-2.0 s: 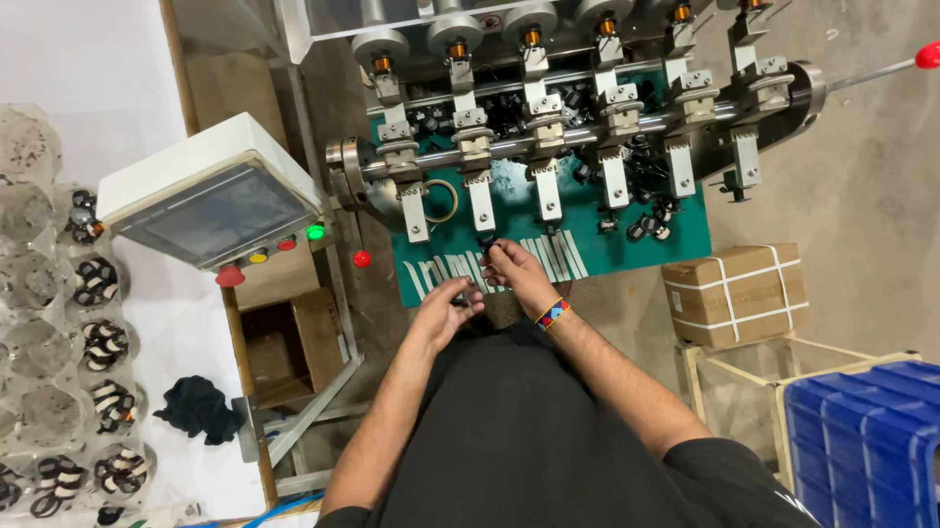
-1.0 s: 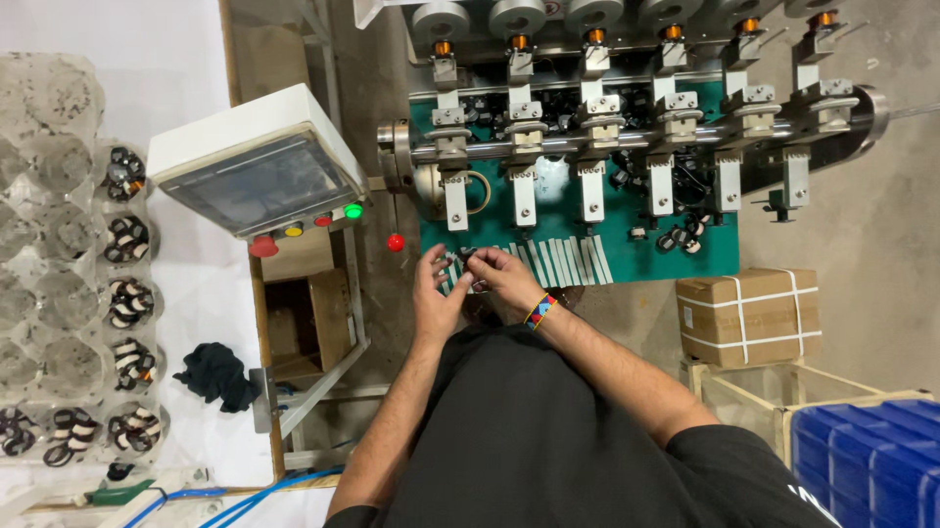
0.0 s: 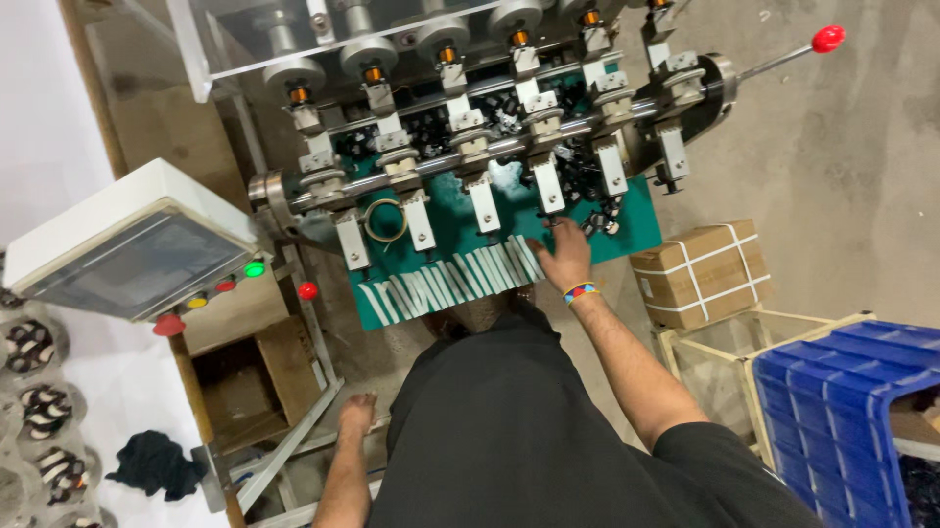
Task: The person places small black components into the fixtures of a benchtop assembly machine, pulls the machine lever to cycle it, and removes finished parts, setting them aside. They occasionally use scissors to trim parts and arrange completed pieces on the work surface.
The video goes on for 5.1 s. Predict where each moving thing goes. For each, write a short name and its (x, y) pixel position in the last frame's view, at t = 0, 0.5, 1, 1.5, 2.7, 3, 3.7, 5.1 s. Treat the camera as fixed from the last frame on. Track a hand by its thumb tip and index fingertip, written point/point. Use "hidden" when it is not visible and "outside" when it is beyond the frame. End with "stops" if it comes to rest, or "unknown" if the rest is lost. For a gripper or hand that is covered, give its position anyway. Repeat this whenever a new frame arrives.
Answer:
bunch of taped coils: (602, 220) (599, 227) (580, 225) (597, 218) (604, 224) (600, 231) (537, 281) outside
left hand: (385, 378)/(380, 408) (432, 344)/(432, 359) (464, 389)/(469, 412) (484, 373)/(488, 392) (490, 371)/(484, 387) (488, 381)/(480, 391) (458, 422)/(457, 431) (210, 490)/(180, 491)
right hand: (527, 240)/(545, 220) (577, 230)/(602, 200) (558, 237)/(562, 219) (588, 242)/(584, 215) (600, 238)/(594, 221) (593, 239)/(587, 223) (528, 281)/(520, 282) (387, 448)/(367, 429)

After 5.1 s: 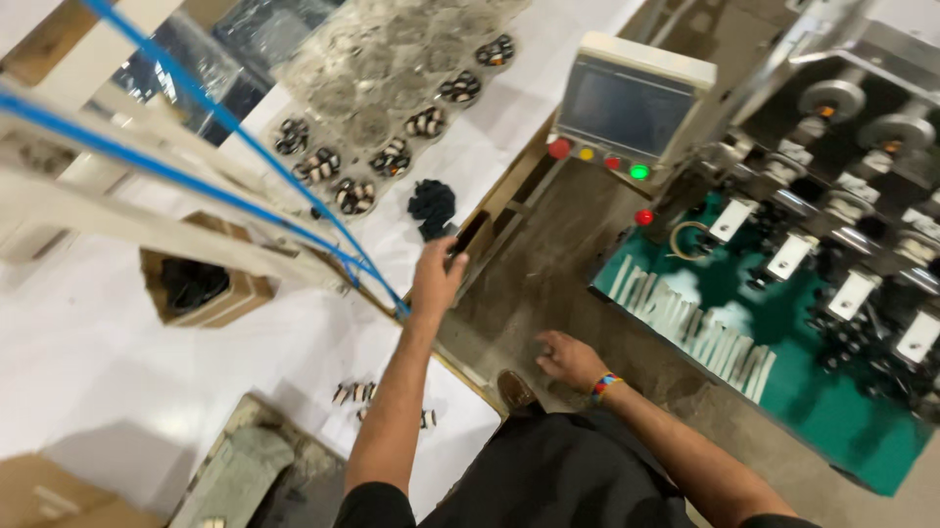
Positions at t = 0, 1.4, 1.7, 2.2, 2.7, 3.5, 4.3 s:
black cloth: (432, 207) (702, 341) (802, 398) (866, 353) (936, 419) outside (838, 375)
left hand: (468, 251)/(456, 232) (760, 342)/(759, 333) outside/(928, 436) (931, 388)/outside outside outside outside
right hand: (540, 362)/(539, 336) (778, 370)/(780, 362) (863, 390)/(854, 373) outside outside outside outside/(867, 414)

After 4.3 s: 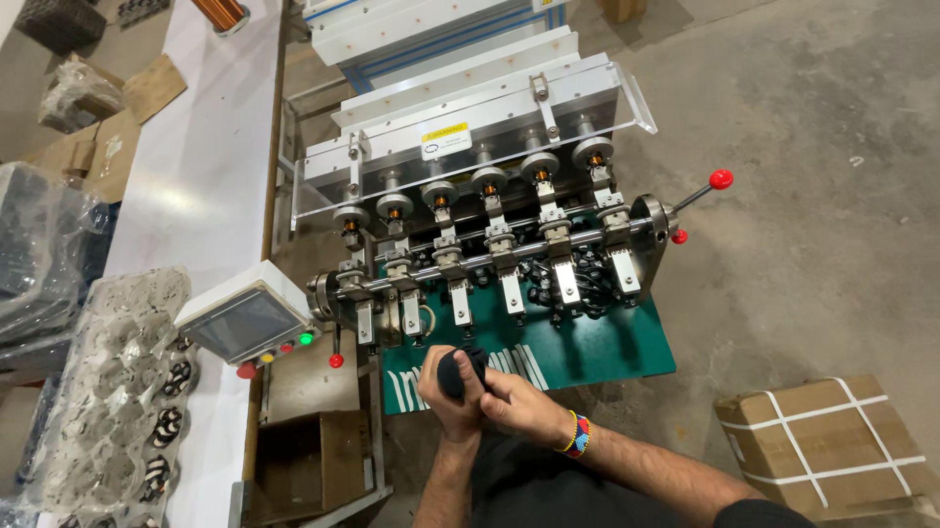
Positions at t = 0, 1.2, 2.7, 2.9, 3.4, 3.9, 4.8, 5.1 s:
black cloth: (460, 374) (500, 361) (223, 504) (225, 506) (216, 505) stops
roll of masking tape: (419, 320) (419, 320) (409, 324) (419, 326) (461, 385) (581, 427) (591, 420) (589, 427)
left hand: (462, 349)/(460, 356) (483, 360)/(493, 358) (222, 478)/(216, 473) (228, 476)/(207, 483) (432, 414)/(422, 389) (581, 418)/(570, 405) (589, 352)/(579, 347) (581, 397)/(570, 375)
right hand: (486, 404)/(463, 398) (499, 384)/(488, 372) (429, 342)/(409, 318) (426, 334)/(411, 322) (465, 401)/(468, 392) (577, 432)/(580, 438) (588, 391)/(584, 408) (572, 426)/(575, 426)

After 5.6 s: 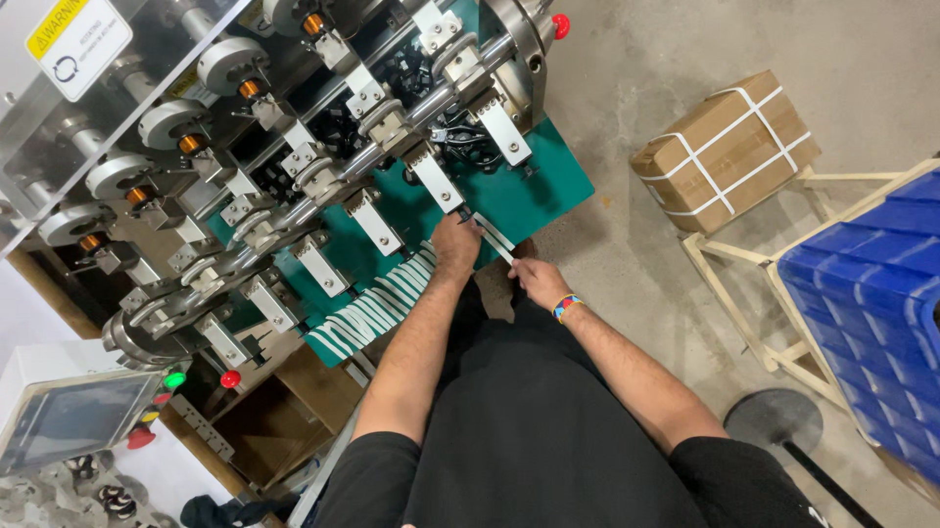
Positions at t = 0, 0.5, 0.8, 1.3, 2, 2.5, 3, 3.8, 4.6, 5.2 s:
roll of masking tape: (521, 274) (506, 290) (517, 283) (503, 277) (506, 277) (505, 293) (498, 279) (494, 281) (539, 269) (305, 253)
strip of white tape: (496, 246) (482, 232) stops
strip of white tape: hidden hidden (489, 255) (475, 236) stops
left hand: (482, 217)/(473, 214) (510, 287)/(491, 279) (479, 235)/(464, 233) (490, 264)/(464, 245) (468, 239)/(440, 215) (465, 243)/(449, 241) (469, 268)/(442, 250) (452, 240)/(436, 230) (418, 381)/(409, 381) (450, 419)/(456, 415)
right hand: (510, 254)/(507, 273) (488, 300)/(502, 292) (507, 268)/(503, 285) (483, 284)/(494, 280) (487, 271)/(499, 278) (489, 282)/(484, 294) (476, 287)/(489, 287) (472, 261)/(474, 278) (516, 285)/(526, 281) (373, 330)/(345, 316)

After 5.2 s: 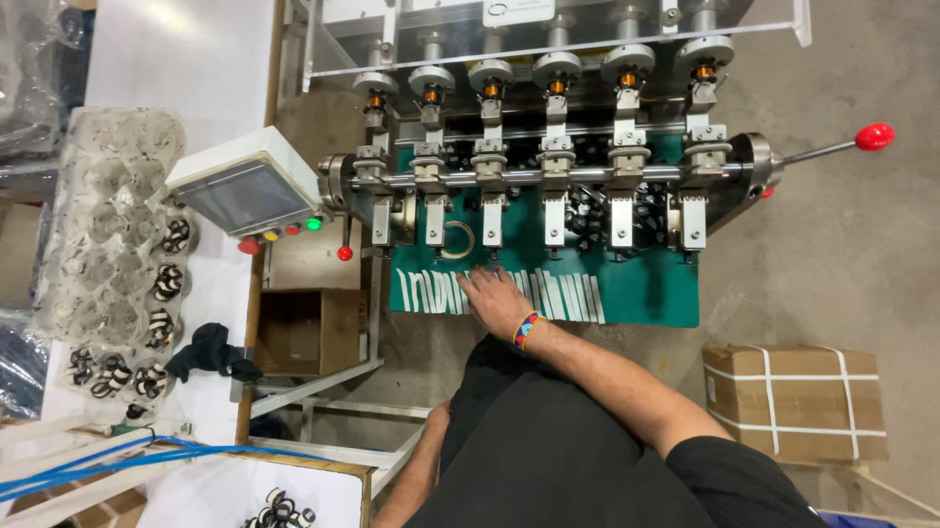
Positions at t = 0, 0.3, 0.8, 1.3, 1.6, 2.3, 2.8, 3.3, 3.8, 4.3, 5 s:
long lever with red knob: (874, 136) (874, 136) (874, 136) (874, 136) (874, 136) (874, 136) (874, 136) (874, 136) (874, 136) (850, 135) (819, 126)
left hand: (450, 427)/(453, 430) (465, 406)/(466, 407) (475, 371)/(475, 364) (447, 355)/(453, 354) (428, 340)/(437, 342) (423, 326)/(436, 327) (419, 325)/(435, 328) (402, 322)/(400, 333) (340, 239)/(359, 248) (348, 212)/(376, 229) (356, 226)/(360, 240)
right hand: (473, 303)/(463, 279) (588, 363)/(594, 354) (660, 411)/(656, 420) (627, 371)/(628, 378) (596, 320)/(595, 328) (596, 348)/(604, 356) (583, 344)/(593, 349) (599, 339)/(606, 345) outside/(886, 166) (794, 122)/(824, 123) (795, 149)/(836, 144)

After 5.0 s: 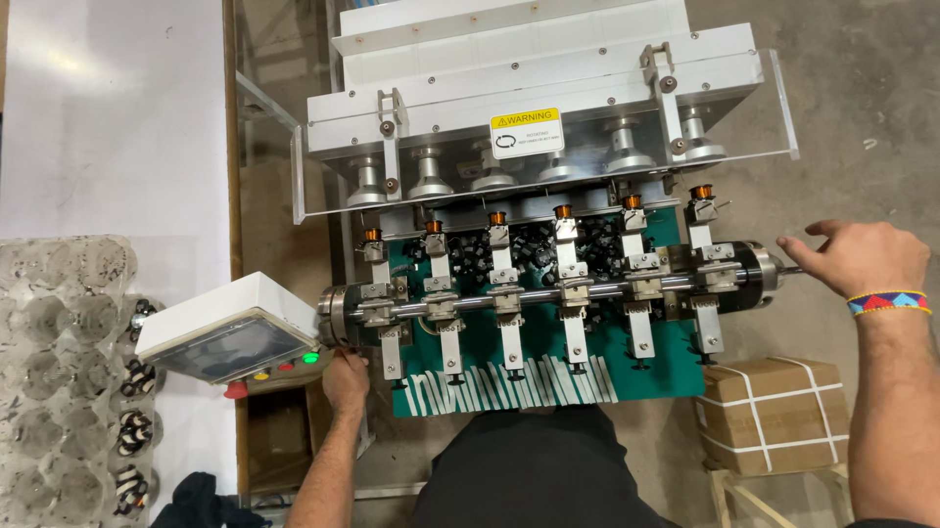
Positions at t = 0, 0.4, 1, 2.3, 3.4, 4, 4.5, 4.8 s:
black-handled scissors: hidden hidden hidden (581, 357) (510, 396) (509, 400) (510, 397) (511, 390)
long lever with red knob: (837, 264) (874, 252) stops
left hand: (354, 343)/(358, 353) (301, 353)/(337, 336) (304, 373)/(339, 354) (457, 434)/(455, 430) (430, 443)/(425, 458) (443, 437)/(442, 441) (446, 434)/(442, 435) (444, 429)/(442, 431)
right hand: (785, 244)/(818, 234) (793, 277)/(773, 284) (748, 271)/(755, 270) (577, 367)/(586, 347) (516, 413)/(524, 393) (517, 415)/(522, 396) (518, 415)/(523, 396) (519, 407)/(524, 389)

